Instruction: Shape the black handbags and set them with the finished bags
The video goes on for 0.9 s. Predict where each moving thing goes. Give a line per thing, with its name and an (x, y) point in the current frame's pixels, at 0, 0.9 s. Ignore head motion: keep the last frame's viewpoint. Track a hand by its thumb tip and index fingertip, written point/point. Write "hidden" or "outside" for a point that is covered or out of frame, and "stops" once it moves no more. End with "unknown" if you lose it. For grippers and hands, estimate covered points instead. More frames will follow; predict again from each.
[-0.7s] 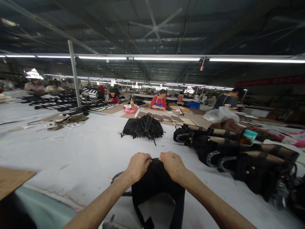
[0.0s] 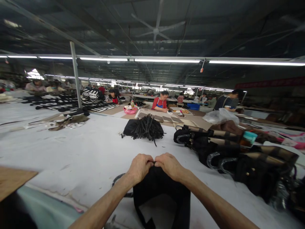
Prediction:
left hand: (151, 163)/(154, 165) (146, 163)/(146, 169)

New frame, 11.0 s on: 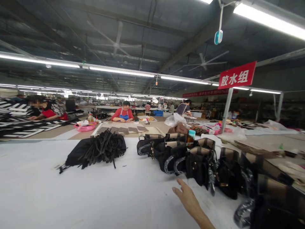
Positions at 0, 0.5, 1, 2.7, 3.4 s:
black handbag: (150, 145) (150, 145) (154, 142) hidden (101, 224)
black handbag: (163, 151) (163, 151) (163, 151) (155, 164) (145, 190)
black handbag: (175, 158) (175, 158) (175, 158) (164, 166) (159, 198)

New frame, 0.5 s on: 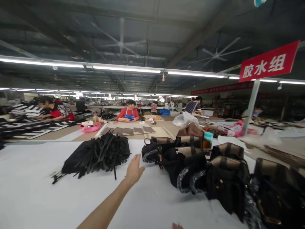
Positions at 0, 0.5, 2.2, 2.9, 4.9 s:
black handbag: (157, 149) (161, 148) hidden outside hidden
black handbag: (173, 159) (173, 159) (163, 179) outside (147, 212)
black handbag: (188, 167) (188, 167) (176, 185) outside (182, 226)
left hand: (142, 169)/(140, 156) (158, 160)/(157, 153) unknown

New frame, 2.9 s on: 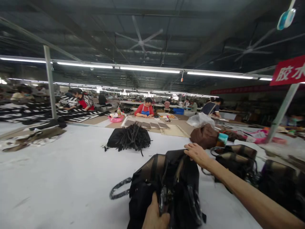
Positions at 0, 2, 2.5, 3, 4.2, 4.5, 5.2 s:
black handbag: (147, 190) (134, 216) (132, 203) (120, 211) (125, 214) (127, 217) (130, 219)
black handbag: (174, 178) (173, 168) stops
black handbag: (188, 188) (194, 177) stops
left hand: (166, 216)/(162, 189) (106, 211)/(105, 218) (106, 221)/outside outside unknown
right hand: (191, 156)/(187, 154) outside/(167, 221) unknown

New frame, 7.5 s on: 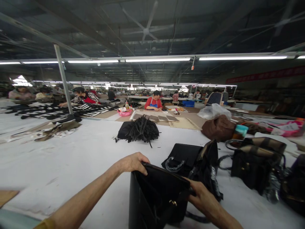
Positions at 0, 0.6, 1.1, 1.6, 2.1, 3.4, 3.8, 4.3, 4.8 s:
black handbag: (156, 197) (157, 198) (156, 200) (157, 197) (156, 196) (154, 198) (154, 198) (138, 202) (145, 201)
left hand: (147, 175)/(149, 172) (150, 171)/(150, 172) (149, 169)/(150, 171) (147, 170)/(150, 170) (147, 171)/(150, 170) (141, 170)/(138, 172) (155, 215)/(159, 193) (128, 184)/(128, 181) (150, 173)/(151, 177)
right hand: (184, 193)/(175, 180) (185, 200)/(177, 185) (179, 187)/(175, 183) (180, 181)/(173, 174) (177, 173)/(178, 180) (148, 166)/(147, 166) (146, 165)/(148, 168) (163, 171)/(164, 175) (167, 172)/(167, 176)

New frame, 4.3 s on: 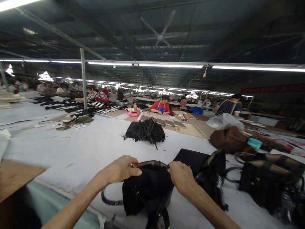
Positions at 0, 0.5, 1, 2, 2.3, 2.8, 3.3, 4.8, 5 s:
black handbag: (148, 191) (153, 192) (154, 191) (157, 189) (157, 189) (153, 185) (152, 182) (153, 184) (155, 186)
left hand: (141, 173)/(140, 172) (159, 169)/(160, 173) (159, 172)/(161, 176) (163, 163)/(163, 166) (163, 163)/(164, 166) (151, 176)/(150, 157) (151, 154)/(143, 162) (156, 161)/(149, 166) (154, 172)/(152, 160)
right hand: (171, 169)/(172, 174) (175, 171)/(175, 175) (175, 168)/(175, 174) (173, 168)/(176, 174) (169, 166)/(171, 166) (169, 166)/(172, 170) (169, 166)/(173, 168) (163, 167)/(161, 162) (165, 167)/(163, 167)

